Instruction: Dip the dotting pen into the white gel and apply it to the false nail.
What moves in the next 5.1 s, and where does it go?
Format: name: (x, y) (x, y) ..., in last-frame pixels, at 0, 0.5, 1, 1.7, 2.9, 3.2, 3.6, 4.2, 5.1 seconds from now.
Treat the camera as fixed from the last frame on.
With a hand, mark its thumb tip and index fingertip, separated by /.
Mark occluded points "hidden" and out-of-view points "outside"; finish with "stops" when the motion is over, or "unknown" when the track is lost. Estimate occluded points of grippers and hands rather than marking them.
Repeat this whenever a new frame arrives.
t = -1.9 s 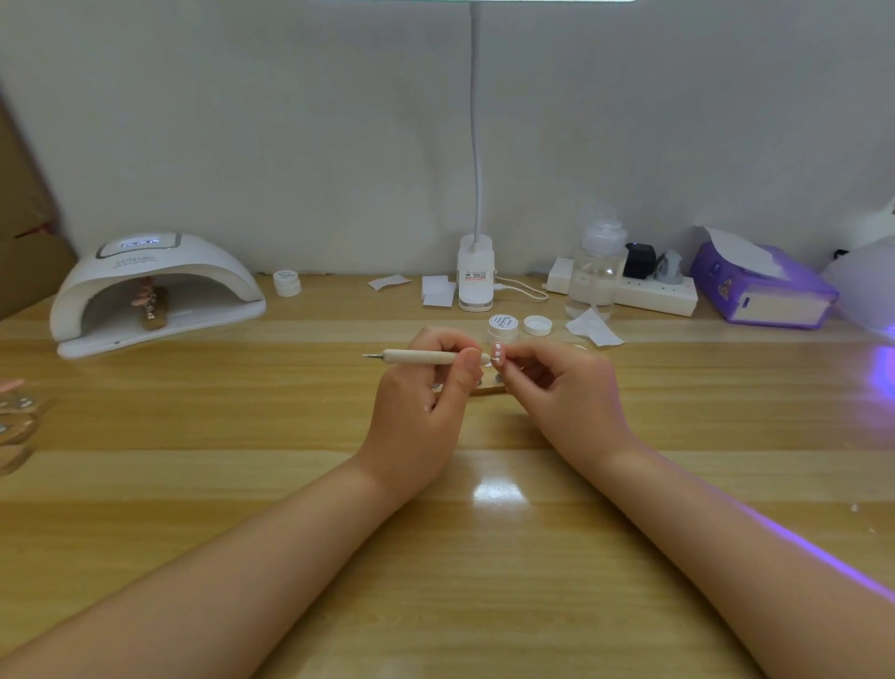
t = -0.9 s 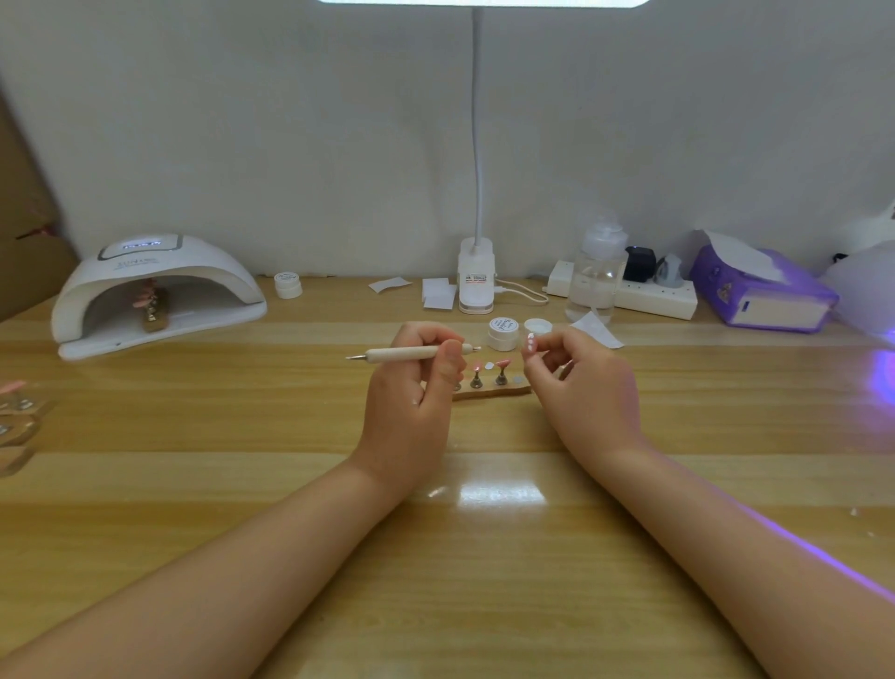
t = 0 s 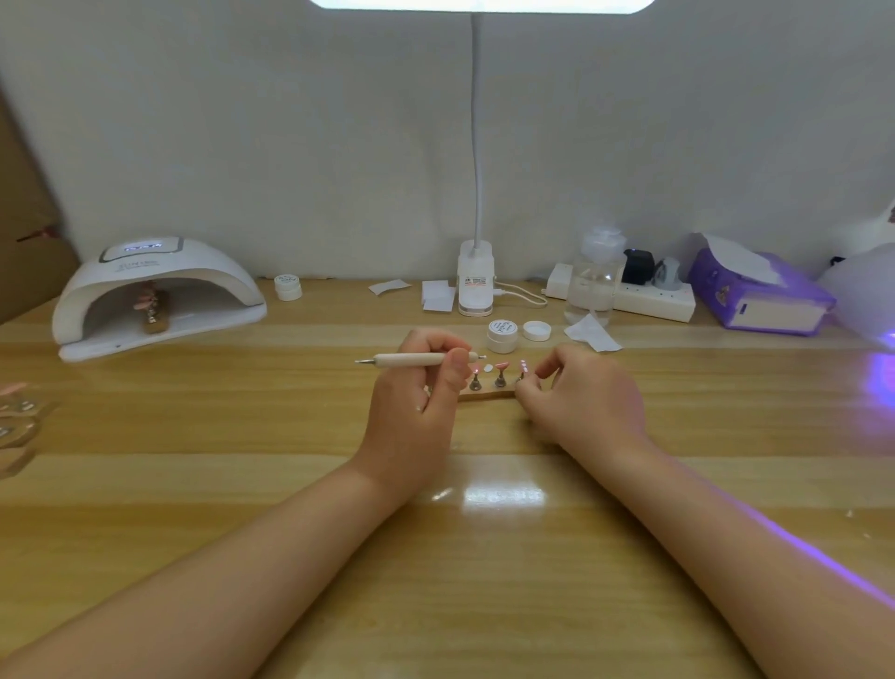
cream dotting pen: (418, 360) (416, 358) (415, 358) (425, 355) (437, 357) (437, 357) (421, 352) (414, 358) (413, 364)
open white gel jar: hidden (572, 364) (577, 337) (498, 380) (496, 384) (495, 384) (495, 384) (497, 380) (574, 361)
left hand: (464, 344)/(472, 352) (463, 344)/(480, 345) (463, 345)/(480, 345) (465, 352)/(470, 363) (476, 359)/(479, 374) (477, 359)/(481, 372) (464, 350)/(467, 360) (463, 348)/(472, 347) (456, 347)/(466, 339)
right hand: (528, 369)/(539, 374) (555, 370)/(591, 347) (561, 348)/(587, 341) (491, 402)/(510, 382) (488, 404)/(505, 384) (487, 403)/(506, 384) (488, 405)/(505, 382) (488, 399)/(507, 382) (561, 362)/(583, 360)

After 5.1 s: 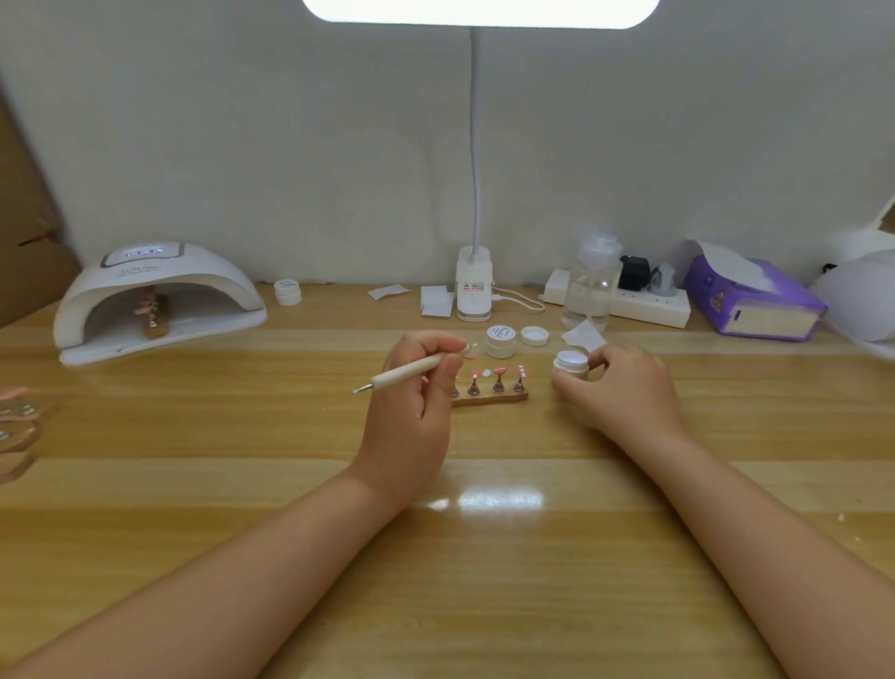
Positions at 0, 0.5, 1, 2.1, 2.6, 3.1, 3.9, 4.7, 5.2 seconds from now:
cream dotting pen: (413, 370) (406, 362) (388, 351) (401, 357) (400, 356) (399, 356) (414, 359) stops
left hand: (455, 353)/(465, 345) (450, 349)/(458, 342) (419, 338)/(431, 339) (433, 343)/(444, 341) (431, 342)/(442, 340) (443, 340)/(454, 346) (459, 353)/(468, 363) stops
right hand: (558, 367)/(580, 365) (551, 375)/(578, 348) (525, 377)/(557, 413) (507, 384)/(529, 403) (511, 372)/(524, 394) (489, 392)/(483, 394) stops

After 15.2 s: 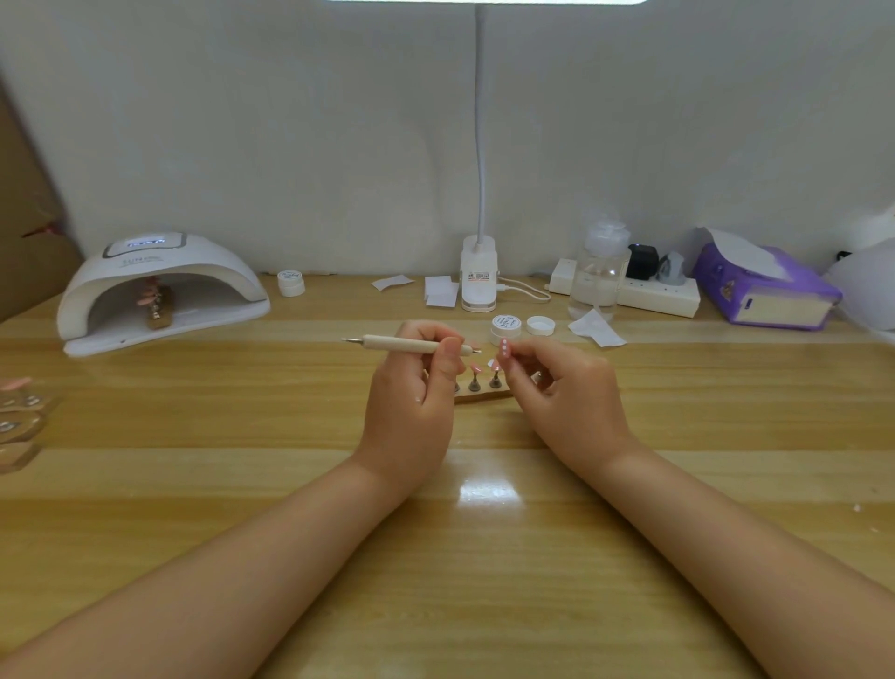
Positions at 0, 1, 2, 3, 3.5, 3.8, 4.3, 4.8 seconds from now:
cream dotting pen: (410, 346) (416, 348) (416, 347) (424, 350) (435, 350) stops
open white gel jar: (573, 353) (573, 353) (572, 364) (509, 385) (504, 388) stops
pink false nail on metal stand: (503, 350) (514, 369) stops
left hand: (451, 332)/(466, 341) (459, 337)/(469, 349) (456, 338)/(468, 349) (472, 345)/(477, 358) (478, 354)/(482, 371) stops
right hand: (505, 353)/(499, 353) (519, 366)/(513, 373) (559, 371)/(585, 352) (500, 402)/(530, 374) stops

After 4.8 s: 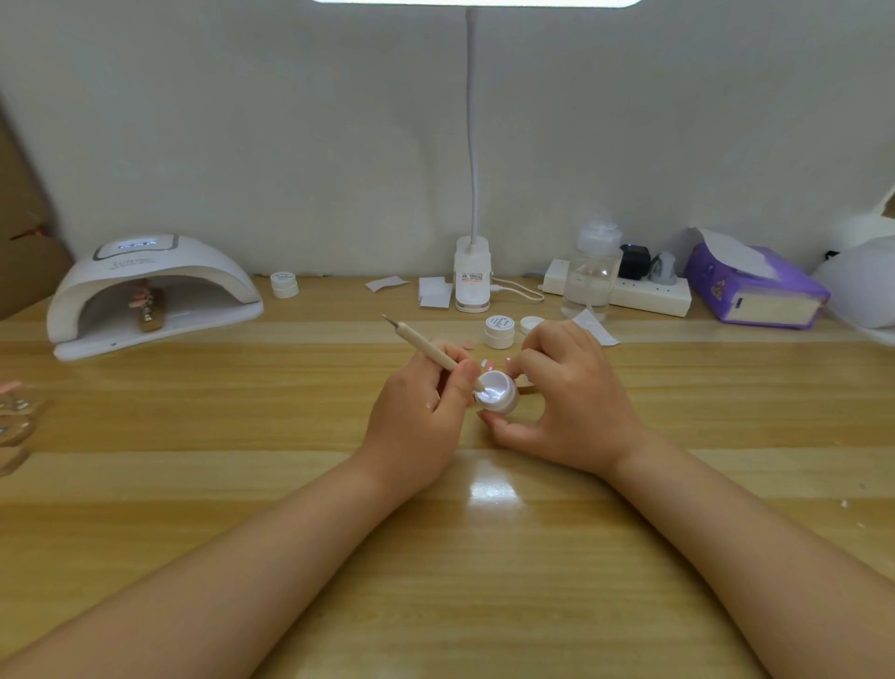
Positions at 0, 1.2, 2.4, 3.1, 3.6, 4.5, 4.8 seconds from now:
cream dotting pen: (434, 351) (411, 357) (408, 350) (410, 351) (411, 351) (434, 364) (438, 364)
open white gel jar: (495, 392) (496, 391) (579, 356) stops
left hand: (473, 358)/(479, 373) (459, 349)/(466, 352) (450, 340)/(460, 349) (451, 340)/(462, 347) (453, 342)/(464, 349) (484, 356)/(488, 363) (479, 361)/(488, 367)
right hand: (488, 403)/(519, 378) (490, 403)/(520, 380) (568, 356)/(590, 356) (511, 365)/(533, 383) (510, 369)/(506, 371) (507, 372)/(504, 378) (505, 375)/(502, 379)

